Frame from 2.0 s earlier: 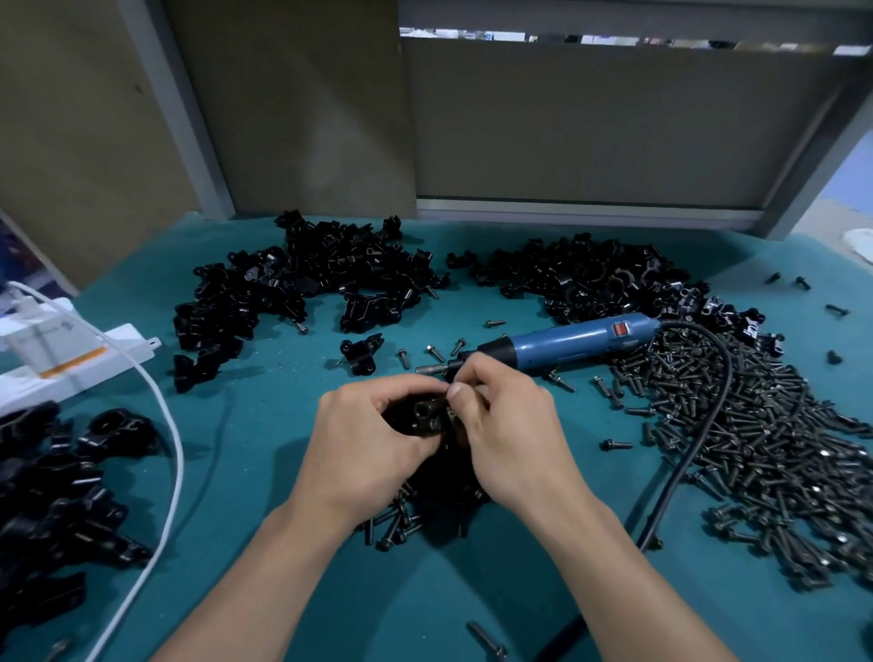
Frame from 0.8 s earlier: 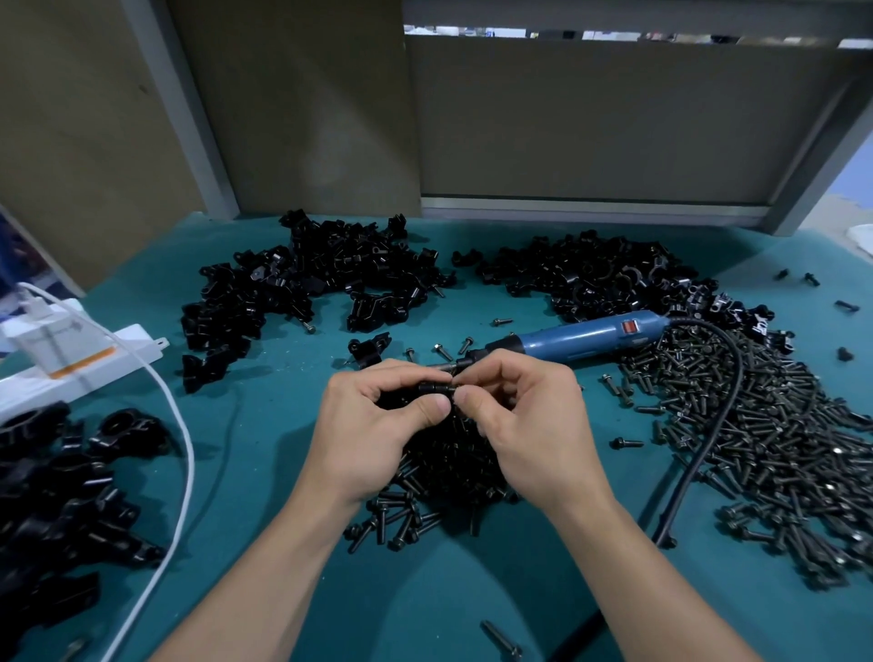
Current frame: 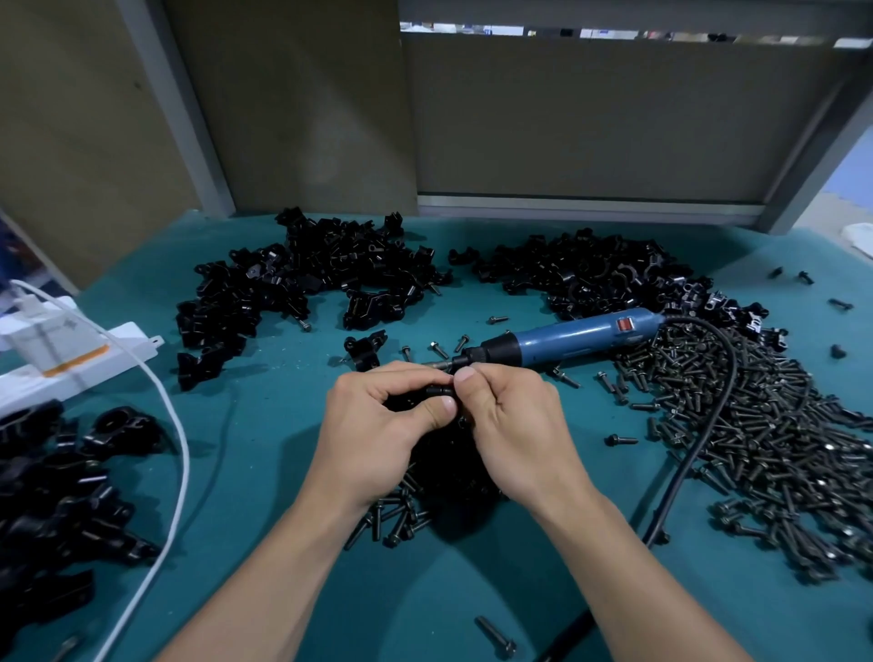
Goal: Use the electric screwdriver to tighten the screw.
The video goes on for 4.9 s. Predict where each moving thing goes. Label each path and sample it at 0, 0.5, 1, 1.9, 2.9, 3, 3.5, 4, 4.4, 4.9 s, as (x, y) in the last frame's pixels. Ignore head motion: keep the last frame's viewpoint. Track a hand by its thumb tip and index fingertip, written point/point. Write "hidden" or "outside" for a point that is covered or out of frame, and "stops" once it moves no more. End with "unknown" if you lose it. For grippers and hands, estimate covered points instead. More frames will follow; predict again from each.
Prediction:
blue electric screwdriver: (557, 341) (557, 341) (545, 345) (568, 329) (587, 330) (588, 327) (567, 339) (564, 338) (562, 343) (570, 324)
black plastic clamp: (420, 397) (403, 380) (374, 368) (363, 375) (395, 384) (396, 383) (386, 383) (384, 385) (382, 386) (399, 394)
dark metal screw: (449, 388) (433, 369) (401, 354) (390, 357) (425, 371) (425, 371) (411, 370) (409, 371) (409, 374) hidden
left hand: (450, 402)/(457, 375) (435, 376)/(439, 359) (402, 357)/(401, 345) (383, 359)/(384, 351) (427, 384)/(428, 361) (429, 382)/(429, 359) (415, 381)/(411, 345) (414, 381)/(411, 347) (414, 383)/(411, 350) (384, 358)/(407, 376)
right hand: (457, 368)/(458, 417) (501, 337)/(483, 400) (536, 315)/(542, 342) (557, 300)/(574, 317) (567, 292)/(583, 300) (568, 289)/(586, 297) (551, 301)/(568, 312) (547, 301)/(565, 313) (544, 306)/(562, 316) (543, 292)/(561, 303)

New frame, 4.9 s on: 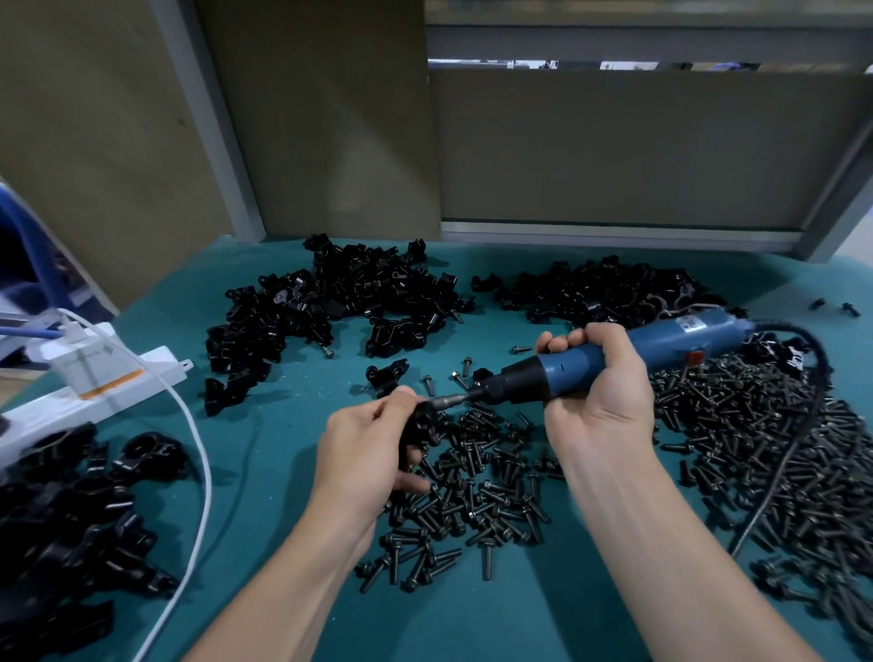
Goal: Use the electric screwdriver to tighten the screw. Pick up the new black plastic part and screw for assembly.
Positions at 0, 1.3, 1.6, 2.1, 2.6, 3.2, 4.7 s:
blue electric screwdriver: (597, 360) (632, 340) (617, 365) (619, 363) (597, 367) (602, 343) (550, 409)
black plastic clamp: (420, 426) (428, 420) (434, 419) (424, 426) (427, 426) (426, 430) (242, 451)
left hand: (405, 389)/(429, 408) (408, 382)/(419, 390) (413, 384)/(433, 408) (398, 396)/(427, 395) (390, 394)/(424, 412) (384, 404)/(419, 409) (272, 472)/(290, 382)
right hand: (569, 326)/(588, 337) (615, 306)/(615, 290) (618, 325)/(616, 313) (623, 323)/(625, 312) (586, 328)/(597, 325) (599, 313)/(605, 290) (258, 435)/(219, 405)

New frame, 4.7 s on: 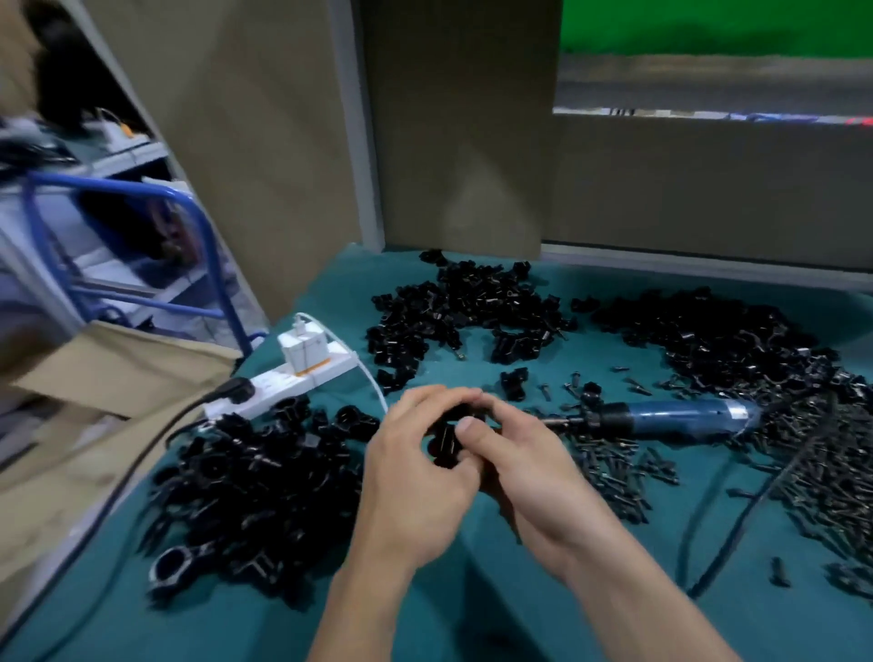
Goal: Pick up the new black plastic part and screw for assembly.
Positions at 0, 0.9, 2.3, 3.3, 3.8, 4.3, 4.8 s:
black plastic clamp half: hidden hidden (543, 362) (527, 400) (545, 388) (542, 387) (561, 383)
left hand: (467, 449)/(489, 393) (205, 465)/(161, 430) (555, 370)/(549, 344) (521, 405)/(551, 399) (533, 385)/(565, 382) (532, 385)/(565, 382) (560, 384)/(585, 377)
right hand: (455, 425)/(436, 403) (355, 405)/(322, 389) (546, 381)/(546, 322) (611, 375)/(601, 388) (577, 385)/(570, 381) (677, 368)/(672, 337) (649, 337)/(640, 331)

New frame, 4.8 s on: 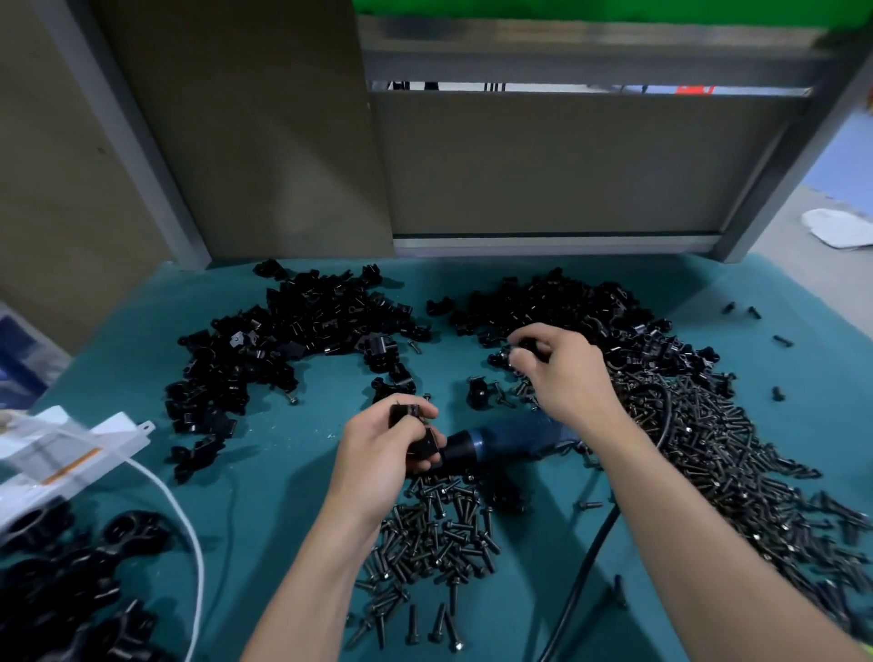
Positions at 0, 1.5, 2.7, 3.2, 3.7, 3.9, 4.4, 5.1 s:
black plastic clamp half: (413, 431) (387, 522) (459, 343) (454, 356) (408, 384) (396, 409) (392, 457) (394, 474)
curved black plastic clamp piece: (529, 349) (465, 497) hidden hidden hidden hidden hidden hidden
curved black plastic clamp piece: hidden hidden hidden hidden (537, 328) (500, 350) (430, 441) (410, 466)
left hand: (414, 430)/(438, 421) (410, 523)/(417, 504) (475, 336)/(481, 339) (473, 354)/(483, 354) (433, 381)/(439, 379) (429, 407)/(429, 413) (425, 448)/(424, 445) (420, 520)/(413, 411)
right hand: (516, 350)/(507, 343) (460, 516)/(450, 478) (557, 317)/(595, 333) (524, 354)/(519, 319) (533, 333)/(526, 317) (486, 373)/(483, 348) (436, 458)/(440, 447) (419, 473)/(395, 453)

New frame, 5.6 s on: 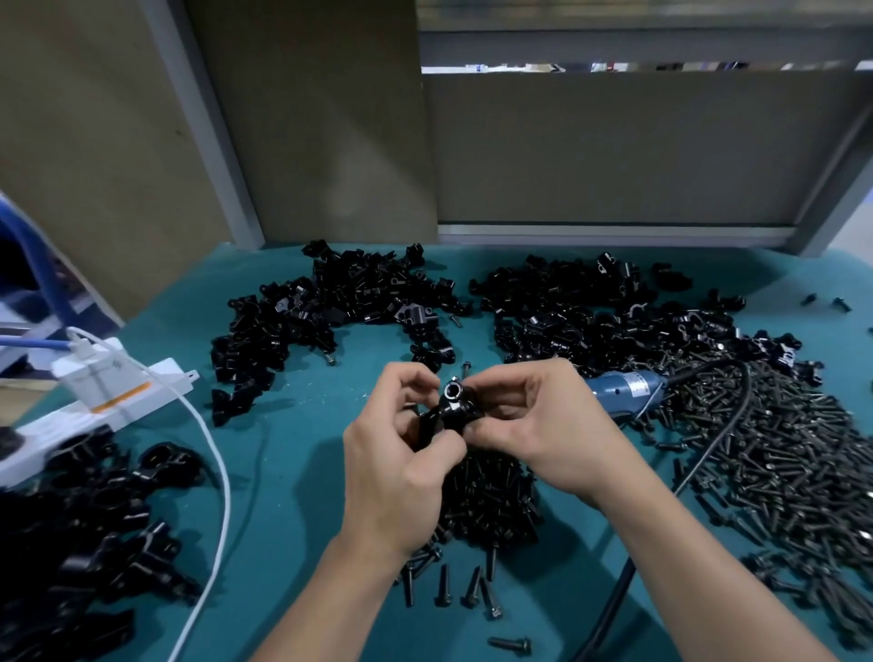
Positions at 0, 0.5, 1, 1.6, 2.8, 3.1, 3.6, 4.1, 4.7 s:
black plastic clamp half: (442, 416) (440, 391) (381, 363) (428, 399) (440, 403) (442, 404) (438, 404) (446, 402) (457, 410)
curved black plastic clamp piece: (461, 408) (459, 381) (387, 368) (434, 403) (454, 396) (456, 396) (452, 395) (461, 395) (465, 404)
dark metal screw: hidden hidden hidden (474, 437) (468, 401) (468, 402) (465, 402) (471, 400) (464, 391)
left hand: (462, 434)/(446, 389) (469, 392)/(460, 359) (373, 357)/(366, 344) (435, 384)/(422, 372) (466, 411)/(451, 380) (462, 413)/(450, 378) (462, 407)/(447, 378) (475, 404)/(462, 373) (466, 402)/(458, 383)
right hand: (464, 432)/(452, 398) (445, 409)/(454, 393) (502, 469)/(479, 467) (480, 440)/(474, 436) (475, 392)/(474, 405) (471, 367)/(488, 419) (468, 388)/(470, 405) (478, 371)/(497, 425) (469, 379)/(480, 413)

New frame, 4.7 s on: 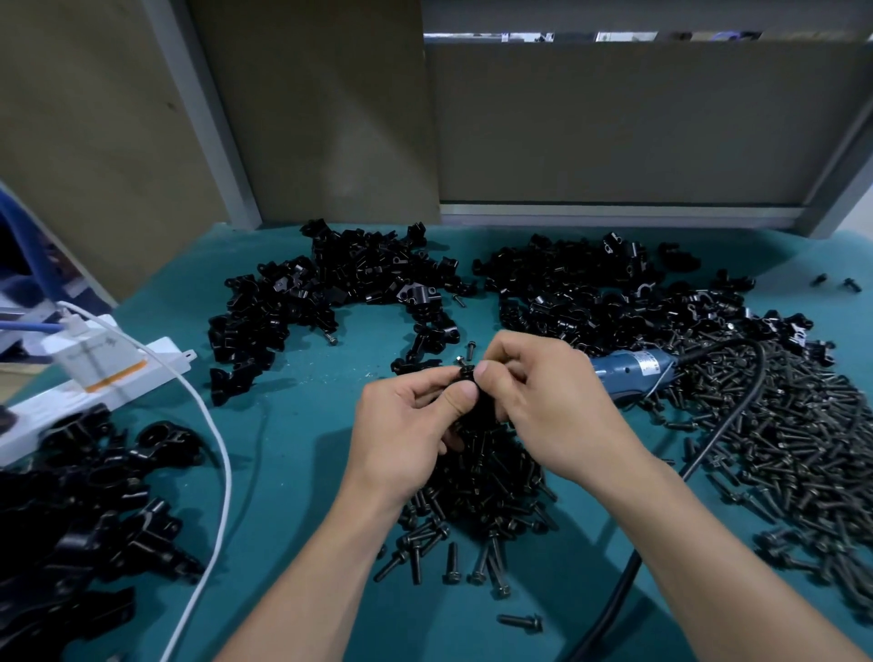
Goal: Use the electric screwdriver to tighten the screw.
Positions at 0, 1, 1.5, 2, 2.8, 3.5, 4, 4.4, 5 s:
blue electric screwdriver: (600, 374) (600, 374) (560, 371) (578, 376) (629, 301) (627, 300) (619, 304) (600, 312) (604, 312)
left hand: (474, 384)/(465, 365) (391, 350)/(398, 344) (365, 336)/(381, 340) (355, 346)/(368, 345) (468, 398)/(454, 374) (469, 432)/(448, 430) (455, 419)/(444, 422) (446, 415)/(433, 414) (454, 415)/(439, 421)
right hand: (477, 359)/(489, 394) (553, 381)/(553, 423) (555, 344)/(566, 381) (558, 359)/(576, 373) (583, 278)/(609, 281) (586, 273)/(611, 280) (570, 276)/(597, 282) (560, 283)/(586, 291) (562, 284)/(587, 290)

